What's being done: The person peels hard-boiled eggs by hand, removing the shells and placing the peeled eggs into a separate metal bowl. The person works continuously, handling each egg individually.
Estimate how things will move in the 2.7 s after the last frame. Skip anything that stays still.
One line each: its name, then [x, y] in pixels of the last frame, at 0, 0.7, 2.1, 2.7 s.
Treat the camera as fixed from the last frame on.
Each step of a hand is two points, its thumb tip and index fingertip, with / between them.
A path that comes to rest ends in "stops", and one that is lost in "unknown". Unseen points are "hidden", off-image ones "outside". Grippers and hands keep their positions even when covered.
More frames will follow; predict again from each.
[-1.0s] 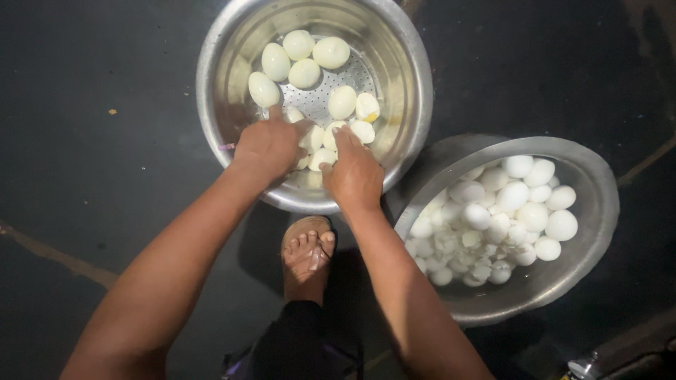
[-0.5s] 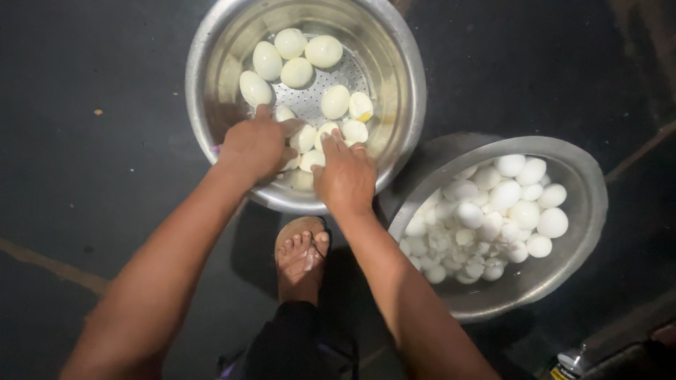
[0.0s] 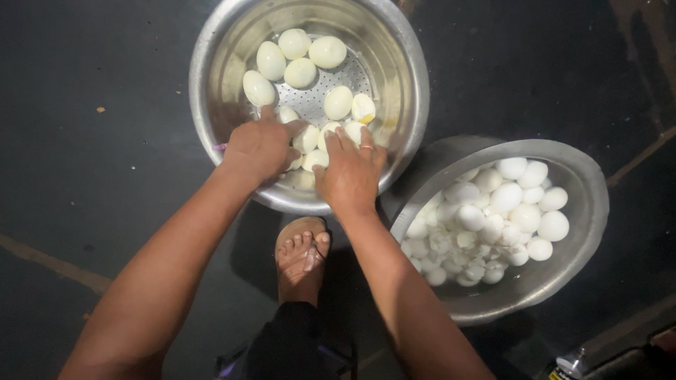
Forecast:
left hand: [294, 156]/[302, 124] [296, 154]/[303, 119] outside/[21, 178] [652, 261]/[532, 157]
right hand: [316, 170]/[329, 132] [303, 173]/[328, 111] [449, 230]/[464, 212] [402, 222]/[419, 211]

